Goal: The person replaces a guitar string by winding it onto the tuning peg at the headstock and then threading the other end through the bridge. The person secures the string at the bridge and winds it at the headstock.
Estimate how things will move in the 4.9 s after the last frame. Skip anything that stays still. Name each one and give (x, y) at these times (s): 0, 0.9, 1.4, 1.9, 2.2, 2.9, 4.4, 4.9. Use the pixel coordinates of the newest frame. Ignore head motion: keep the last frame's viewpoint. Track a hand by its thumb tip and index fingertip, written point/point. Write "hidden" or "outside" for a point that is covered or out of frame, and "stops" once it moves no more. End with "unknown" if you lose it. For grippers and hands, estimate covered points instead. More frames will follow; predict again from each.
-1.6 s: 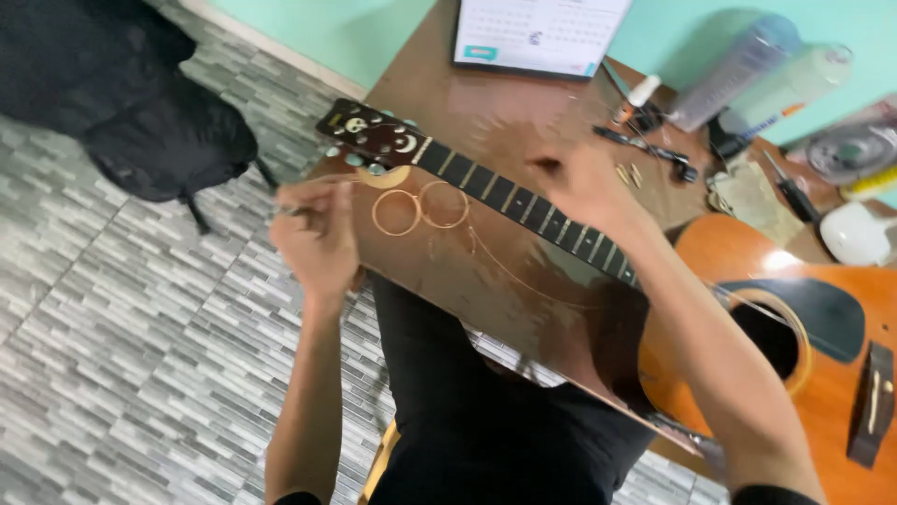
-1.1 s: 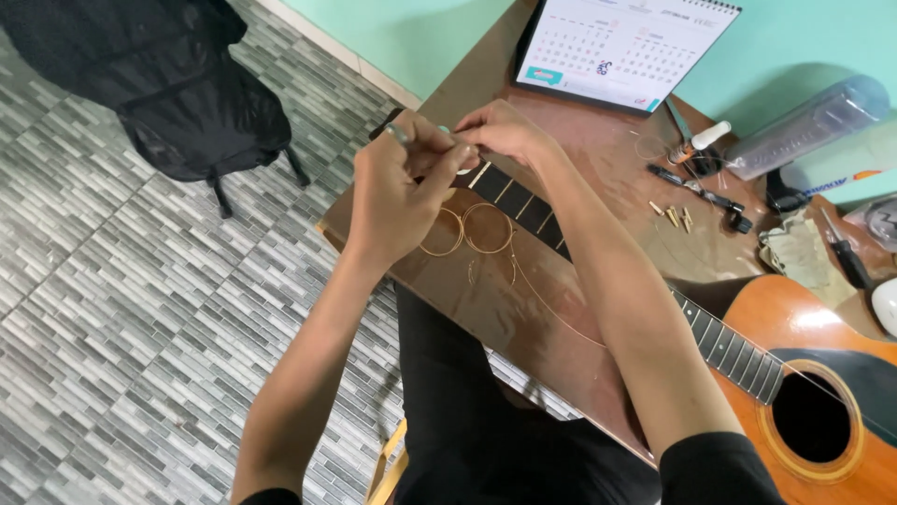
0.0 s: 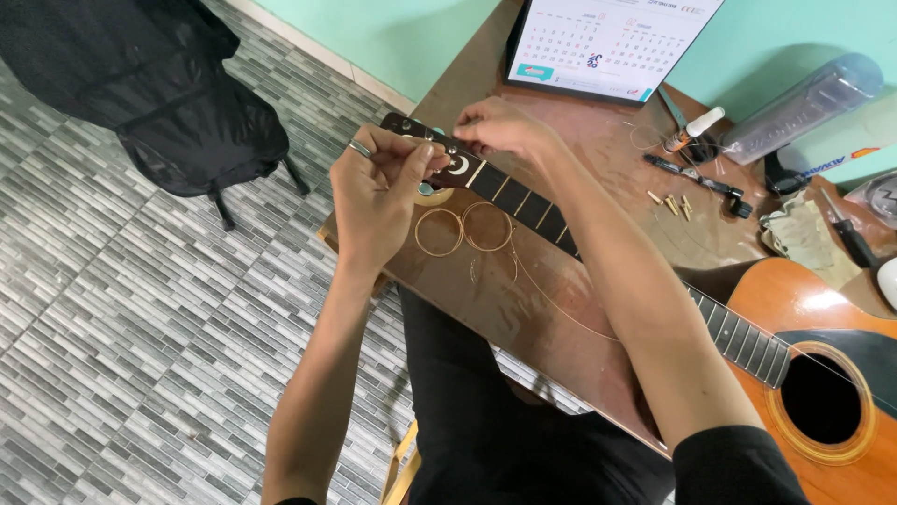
left hand: (428, 149)/(418, 151) (426, 151)/(415, 152) (416, 152)/(407, 153) (371, 181)/(368, 185) (369, 153)/(365, 155) (369, 157)/(365, 154) (400, 168)/(395, 166) (446, 135)/(412, 110)
right hand: (451, 133)/(455, 135) (460, 143)/(455, 135) (451, 137)/(452, 131) (457, 144)/(450, 133) (450, 139)/(451, 134) (456, 142)/(450, 128) (446, 153)/(452, 141) (448, 150)/(450, 132)

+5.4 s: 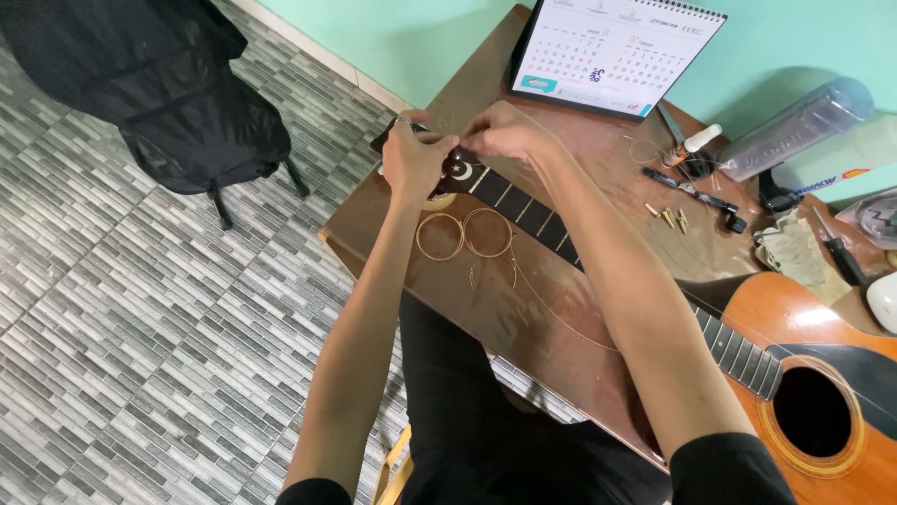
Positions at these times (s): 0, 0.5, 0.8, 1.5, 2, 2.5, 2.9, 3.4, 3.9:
left hand: (452, 143)/(426, 119) (455, 142)/(449, 126) (459, 142)/(454, 130) (461, 138)/(457, 130) (463, 141)/(462, 134) (467, 139)/(461, 133) (465, 137)/(465, 132) (470, 147)/(476, 142) (476, 167)/(473, 161)
right hand: (462, 147)/(459, 141) (474, 152)/(460, 146) (464, 146)/(461, 143) (480, 153)/(468, 154) (482, 149)/(459, 144) (482, 153)/(460, 150) (472, 151)/(462, 149) (476, 151)/(468, 152) (458, 148)/(457, 150)

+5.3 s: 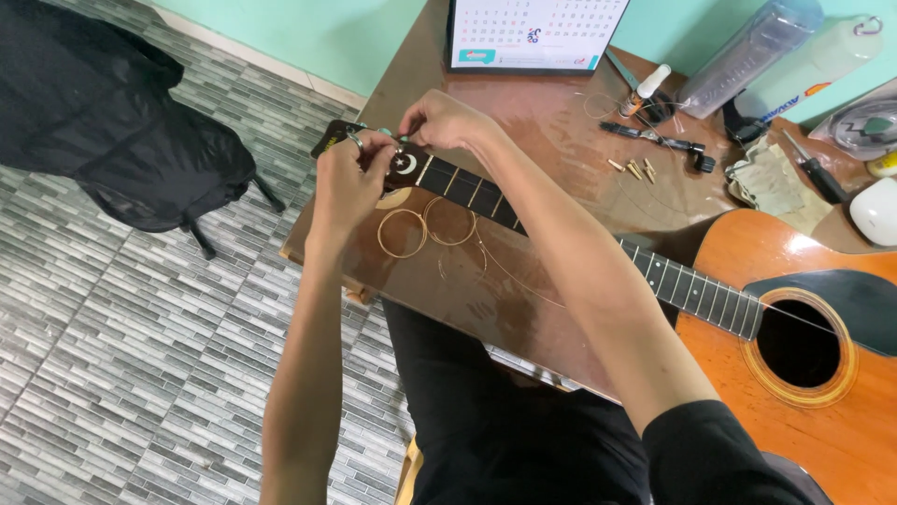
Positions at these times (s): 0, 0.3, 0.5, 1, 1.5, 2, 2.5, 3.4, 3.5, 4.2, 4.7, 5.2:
left hand: (390, 150)/(396, 152) (394, 151)/(376, 187) (392, 147)/(368, 187) (395, 145)/(381, 171) (388, 147)/(394, 161) (408, 167)/(414, 164) (425, 159)/(415, 160) (417, 150)/(418, 157) (418, 151)/(417, 157) (413, 158)/(416, 158) (389, 153)/(395, 148) (379, 142)/(382, 148)
right hand: (416, 142)/(402, 143) (409, 138)/(402, 136) (419, 143)/(403, 144) (420, 144)/(400, 141) (412, 139)/(400, 133) (419, 147)/(406, 142) (421, 145)/(406, 143) (414, 146)/(402, 151) (417, 146)/(403, 147) (400, 134)/(402, 144) (398, 133)/(402, 142) (409, 135)/(406, 141)

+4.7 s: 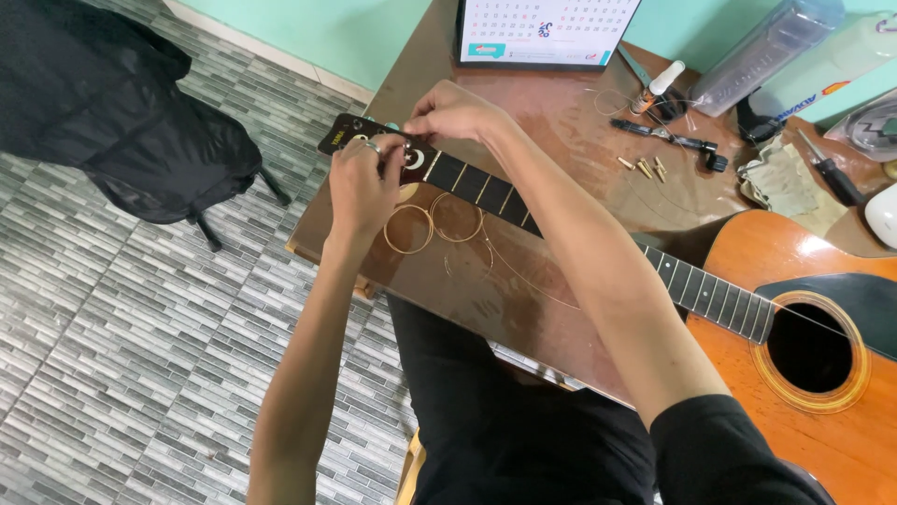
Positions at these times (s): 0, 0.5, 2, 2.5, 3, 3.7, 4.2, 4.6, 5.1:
left hand: (397, 151)/(403, 146) (386, 139)/(390, 146) (388, 147)/(402, 142) (389, 146)/(403, 141) (390, 148)/(403, 144) (385, 141)/(396, 142) (382, 130)/(380, 130) (390, 137)/(392, 118) (401, 147)/(404, 139)
right hand: (405, 130)/(410, 139) (416, 132)/(413, 138) (433, 138)/(411, 141) (427, 137)/(409, 139) (424, 141)/(406, 138) (406, 128)/(410, 134) (420, 140)/(410, 136) (417, 132)/(415, 139) (406, 128)/(420, 144)

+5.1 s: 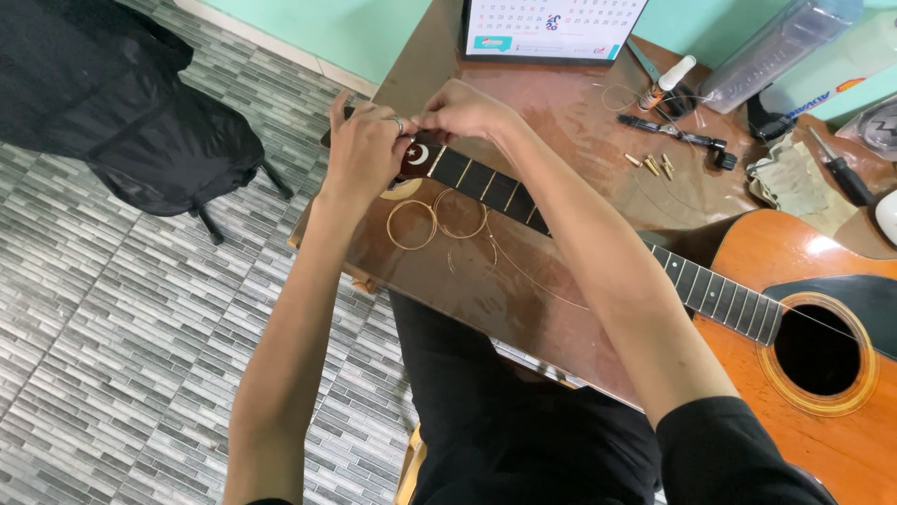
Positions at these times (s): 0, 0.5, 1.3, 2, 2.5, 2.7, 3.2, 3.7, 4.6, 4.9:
thin steel guitar string: (493, 174) (495, 175) (496, 177) (656, 250) (497, 172) (497, 171) (518, 183) (496, 171) stops
left hand: (405, 141)/(409, 133) (423, 151)/(436, 146) (465, 167)/(452, 156) (628, 265)/(622, 226) (595, 264)/(609, 255) (598, 267)/(606, 261) (473, 168)/(476, 182) (405, 92)/(417, 73) (398, 140)/(393, 127) (402, 140)/(399, 127)
right hand: (411, 122)/(425, 138) (409, 126)/(428, 145) (429, 140)/(412, 139) (398, 117)/(407, 113) (433, 130)/(414, 129) (421, 126)/(412, 125) (432, 131)/(414, 131) (417, 123)/(411, 129) stops

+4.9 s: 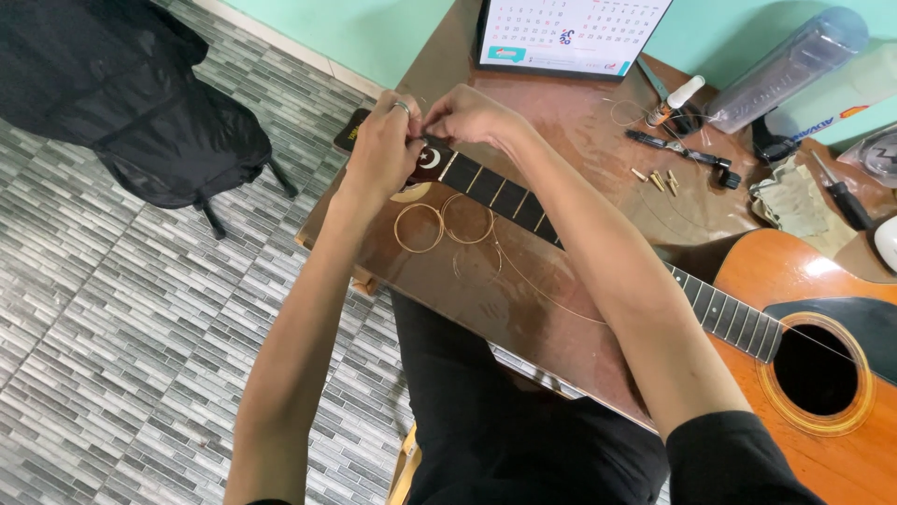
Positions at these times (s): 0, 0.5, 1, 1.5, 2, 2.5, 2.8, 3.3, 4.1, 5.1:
left hand: (413, 146)/(412, 133) (417, 145)/(413, 133) (418, 142)/(410, 132) (427, 146)/(414, 136) (432, 145)/(415, 139) (436, 146)/(411, 138) (426, 141)/(409, 136) (413, 134)/(409, 130) (409, 144)/(402, 134) (426, 149)/(404, 135)
right hand: (434, 134)/(424, 141) (422, 132)/(431, 141) (447, 139)/(426, 137) (441, 140)/(427, 141) (434, 139)/(426, 141) (435, 136)/(438, 141) (447, 140)/(427, 138) (424, 136)/(443, 141) (433, 134)/(425, 139) (432, 135)/(422, 138)

